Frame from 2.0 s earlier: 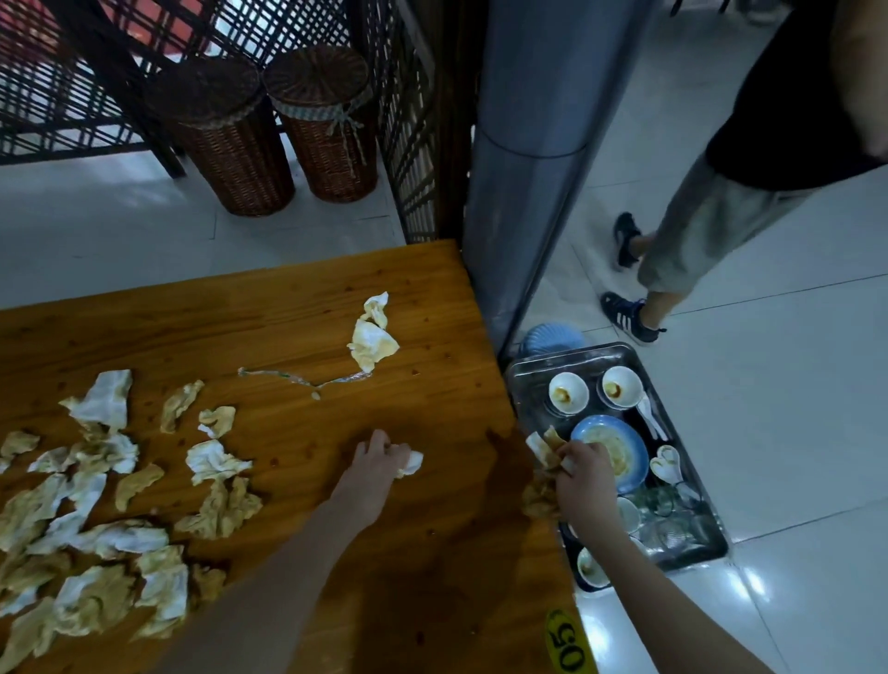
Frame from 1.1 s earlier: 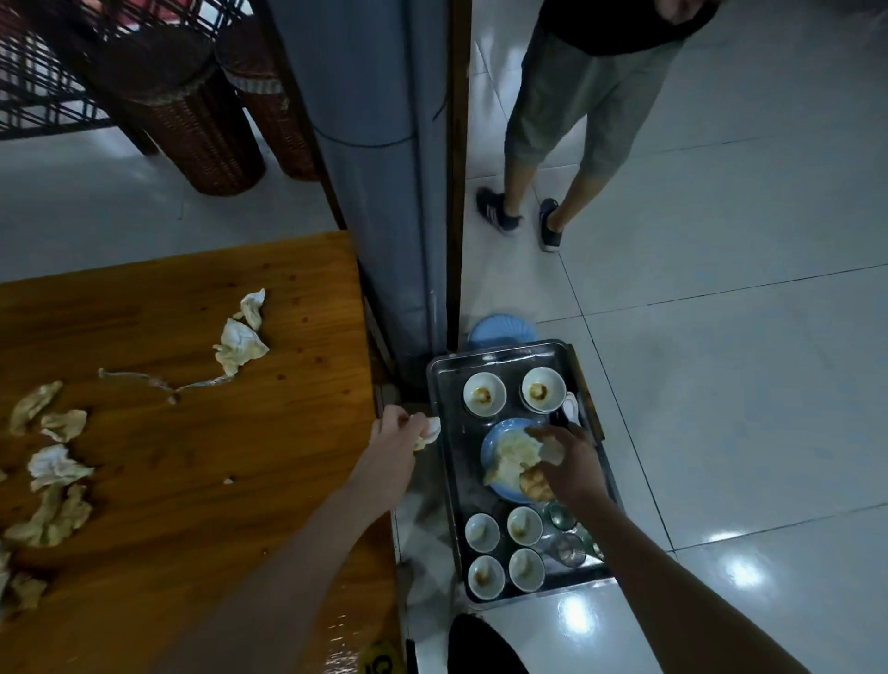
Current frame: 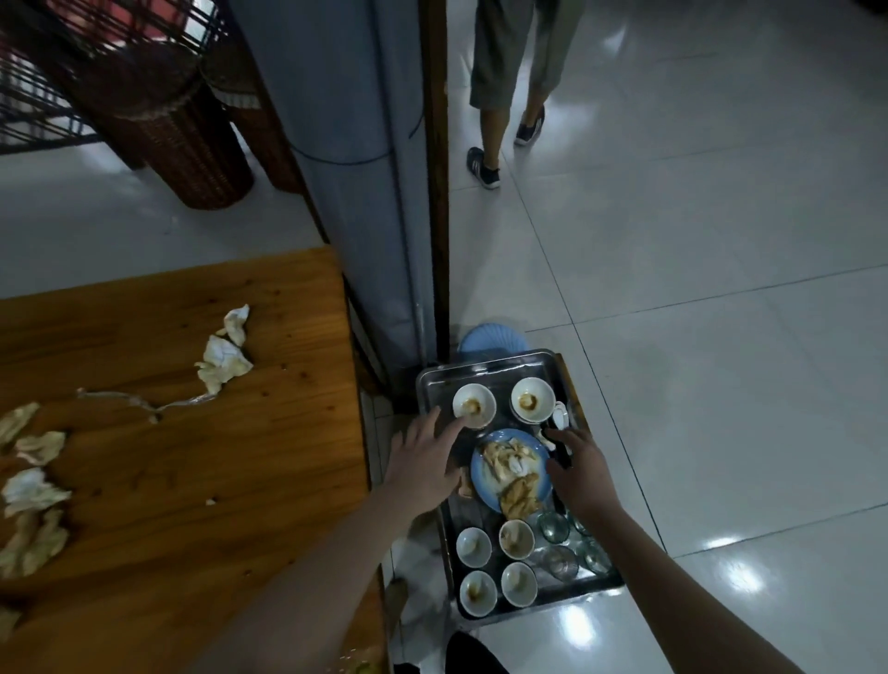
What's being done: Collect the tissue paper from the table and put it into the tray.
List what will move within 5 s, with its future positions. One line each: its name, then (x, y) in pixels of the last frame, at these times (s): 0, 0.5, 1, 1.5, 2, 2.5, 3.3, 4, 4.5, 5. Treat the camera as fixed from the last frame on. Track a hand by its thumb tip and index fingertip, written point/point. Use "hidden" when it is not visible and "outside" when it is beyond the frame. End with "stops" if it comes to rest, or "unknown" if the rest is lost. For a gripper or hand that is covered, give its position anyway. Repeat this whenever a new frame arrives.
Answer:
crumpled tissue with twisted strip: (222, 359) (222, 359) (222, 359) (218, 352) (215, 365) (228, 400) (303, 387) (354, 382) (380, 377) (401, 383)
tiny tissue scrap: (211, 502) (211, 502) (211, 502) (211, 502) (211, 502) (211, 502) (211, 502) (215, 484) hidden hidden
left hand: (460, 465)/(464, 409) (285, 474)/(278, 420) (118, 484)/(100, 437) (81, 457)/(65, 416) (63, 477)/(51, 440) (57, 495)/(52, 462) (181, 506)/(184, 476) (199, 492)/(223, 466) (135, 432)/(152, 404) (145, 425)/(166, 405)
right hand: (550, 464)/(547, 434) (395, 441)/(391, 414) (224, 412)/(229, 365) (176, 402)/(194, 319) (169, 407)/(182, 365) (206, 412)/(183, 402) (274, 388)/(262, 379) (322, 386)/(311, 376) (348, 377)/(340, 368) (364, 384)/(356, 379)

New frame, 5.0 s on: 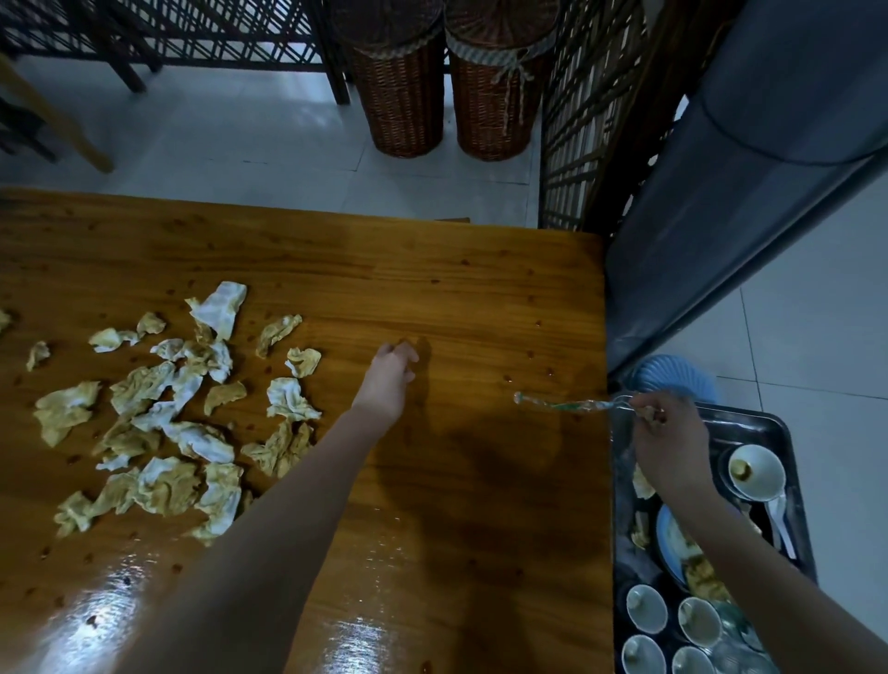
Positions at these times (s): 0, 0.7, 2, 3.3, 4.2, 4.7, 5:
crumpled tissue with twisted strip: (649, 416) (780, 501) (708, 588) (708, 588) (708, 588) (708, 588) hidden
tiny pale scrap: (411, 361) (631, 435) hidden hidden hidden hidden hidden
left hand: (395, 372)/(414, 359) (638, 449)/(650, 433) (785, 529)/(798, 496) (267, 628)/(267, 564) (53, 672)/(60, 615) (76, 545)/(86, 507) (91, 515)/(102, 479)
right hand: (641, 413)/(630, 402) (806, 525)/(790, 496) outside (435, 613)/(430, 552) (211, 601)/(214, 538) (197, 514)/(226, 457) (201, 515)/(230, 431)

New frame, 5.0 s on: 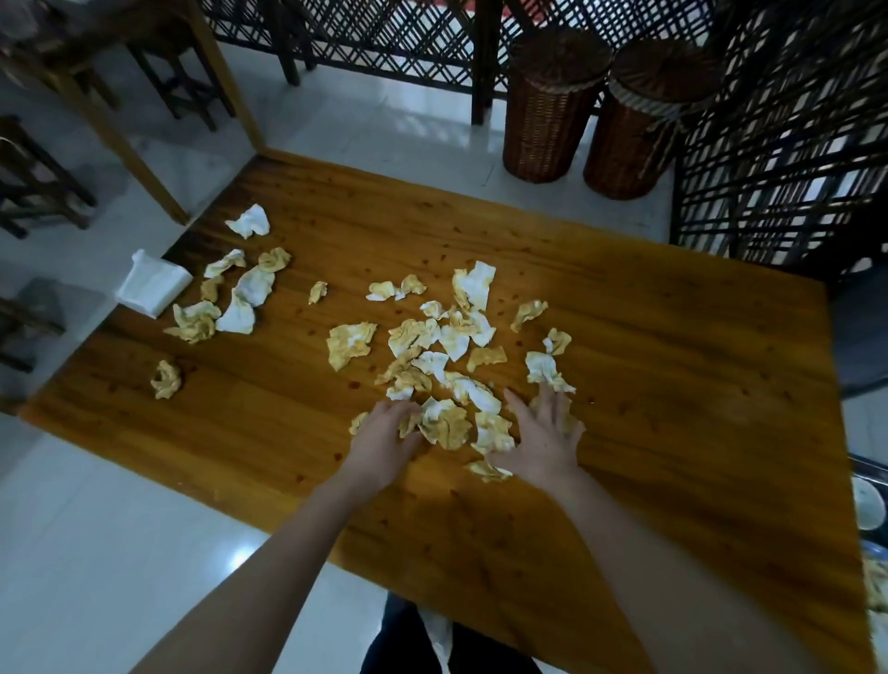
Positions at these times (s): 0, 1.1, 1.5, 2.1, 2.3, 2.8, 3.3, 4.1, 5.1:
bunch of brown and white tissues: (555, 414) (517, 446) (545, 451) (541, 457) (528, 458) (509, 470) (489, 458) (510, 447) outside
bunch of stained crumpled tissues: (444, 424) (454, 425) (465, 429) (460, 438) (461, 427) (466, 437) (470, 419) (475, 413) (759, 638)
left hand: (419, 430)/(420, 403) (455, 398)/(472, 374) (452, 456)/(489, 390) (425, 408)/(467, 403) (436, 395)/(469, 389) (450, 445)/(477, 411) (448, 408)/(475, 395) (453, 406)/(479, 386) outside
right hand: (486, 452)/(508, 387) (530, 441)/(521, 408) (552, 445)/(554, 415) (536, 460)/(549, 430) (509, 468)/(529, 434) (530, 479)/(527, 452) (494, 453)/(510, 425) (513, 454)/(508, 417) outside

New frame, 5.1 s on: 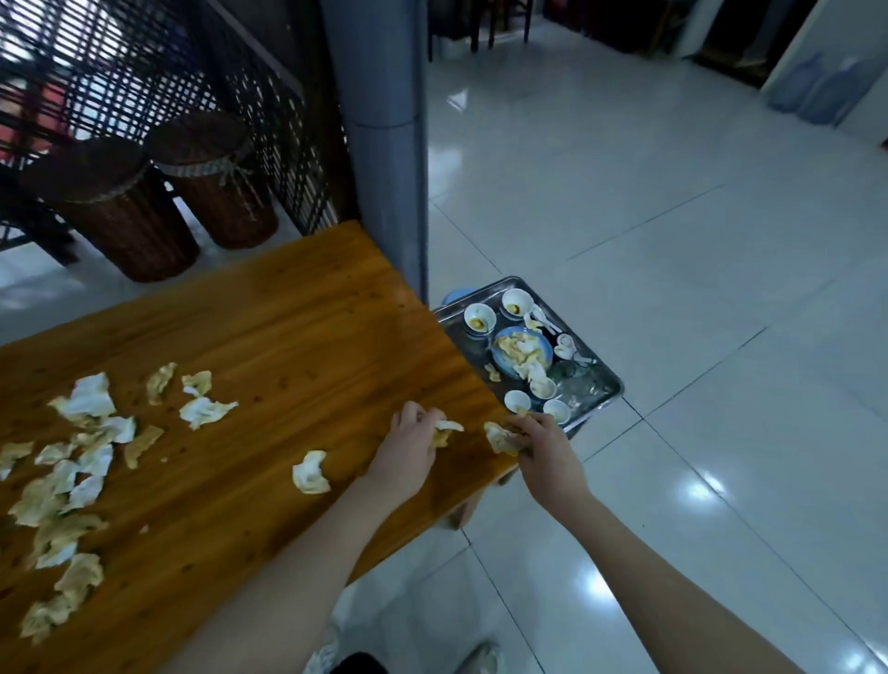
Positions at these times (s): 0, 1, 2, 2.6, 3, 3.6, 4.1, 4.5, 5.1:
bunch of brown and white tissues: (505, 439) (577, 358) (540, 337) (536, 339) (536, 339) (536, 339) (536, 339) (536, 339) hidden
bunch of stained crumpled tissues: (444, 432) (518, 343) (521, 338) (510, 354) (510, 354) (510, 354) (510, 354) (510, 354) hidden
crumpled white tissue wad: (311, 472) (311, 472) (311, 472) (311, 472) (311, 472) (311, 472) (311, 472) (314, 479) (279, 460)
left hand: (432, 439)/(446, 415) (527, 322)/(541, 300) (535, 293)/(531, 275) (534, 308)/(508, 282) (496, 329)/(472, 305) (405, 463)/(371, 439) (320, 577)/(273, 558) (254, 609)/(205, 592) (158, 541)/(124, 516)
right hand: (524, 449)/(506, 419) (610, 333)/(590, 316) (570, 304)/(552, 283) (562, 292)/(542, 274) (534, 295)/(509, 282) (457, 397)/(426, 380) (368, 477)/(333, 461) (327, 487)/(292, 470) (276, 462)/(253, 453)

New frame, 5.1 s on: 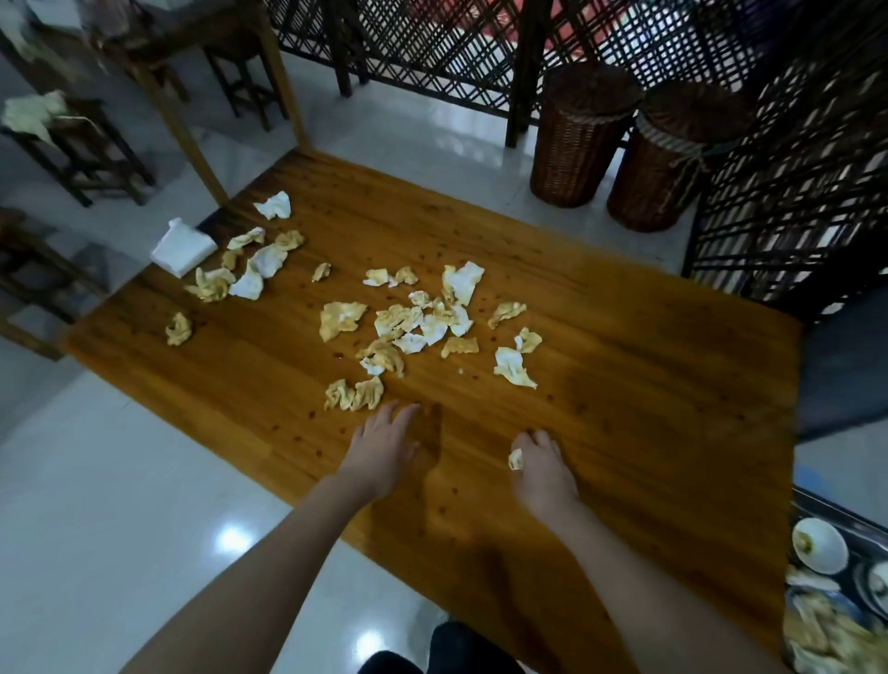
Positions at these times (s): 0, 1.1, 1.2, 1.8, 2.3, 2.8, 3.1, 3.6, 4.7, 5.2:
crumpled white tissue wad: (516, 459) (516, 359) (524, 350) (542, 372) (560, 391) (574, 390) (578, 404) (582, 420) (759, 641) outside
bunch of white and yellow tissues: (441, 321) (441, 321) (441, 321) (455, 320) (461, 320) (517, 315) (515, 325) (513, 325) (634, 539) (745, 623)
left hand: (418, 440)/(418, 398) (429, 363)/(438, 332) (434, 359)/(442, 332) (465, 353)/(483, 320) (444, 318)/(471, 314) (511, 309)/(536, 295) (497, 319)/(532, 304) (494, 314)/(534, 303) (629, 540)/(710, 542) (765, 639)/(872, 659)
right hand: (519, 470)/(512, 442) (507, 371)/(513, 331) (512, 369)/(511, 338) (538, 375)/(536, 346) (554, 395)/(552, 363) (566, 391)/(568, 360) (572, 407)/(573, 373) (573, 426)/(575, 387) outside/(766, 629) outside

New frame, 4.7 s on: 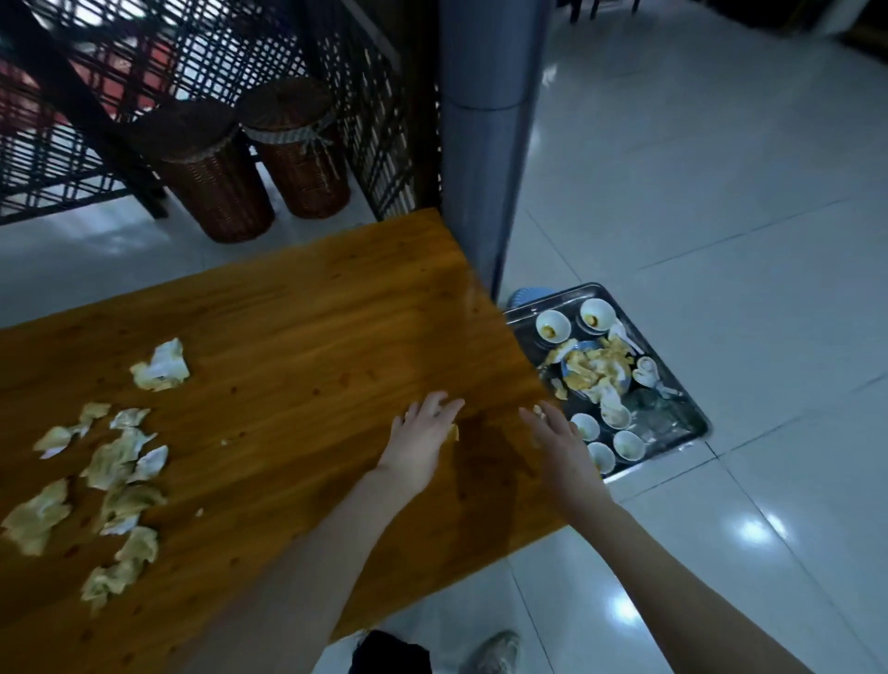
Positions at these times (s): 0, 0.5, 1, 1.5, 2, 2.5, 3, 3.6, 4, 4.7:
crumpled white tissue wad: (540, 413) (626, 417) (659, 372) (657, 346) (650, 330) (666, 385) (666, 385) hidden hidden hidden
bunch of white and yellow tissues: (447, 428) (539, 409) (574, 368) (589, 355) (609, 370) (604, 368) (604, 368) (604, 368) (604, 368) hidden
left hand: (421, 435)/(460, 387) (529, 410)/(569, 367) (575, 351)/(607, 320) (596, 326)/(626, 298) (615, 329)/(629, 292) (652, 337)/(632, 287) (602, 330)/(583, 294) (513, 455)/(483, 415) (410, 618)/(355, 586) outside
right hand: (537, 463)/(522, 405) (653, 458)/(628, 404) (688, 386)/(661, 353) (690, 343)/(666, 316) (685, 327)/(664, 301) (703, 304)/(677, 287) (662, 296)/(633, 275) (577, 383)/(536, 366) (471, 502)/(426, 482) (286, 580)/(238, 569)

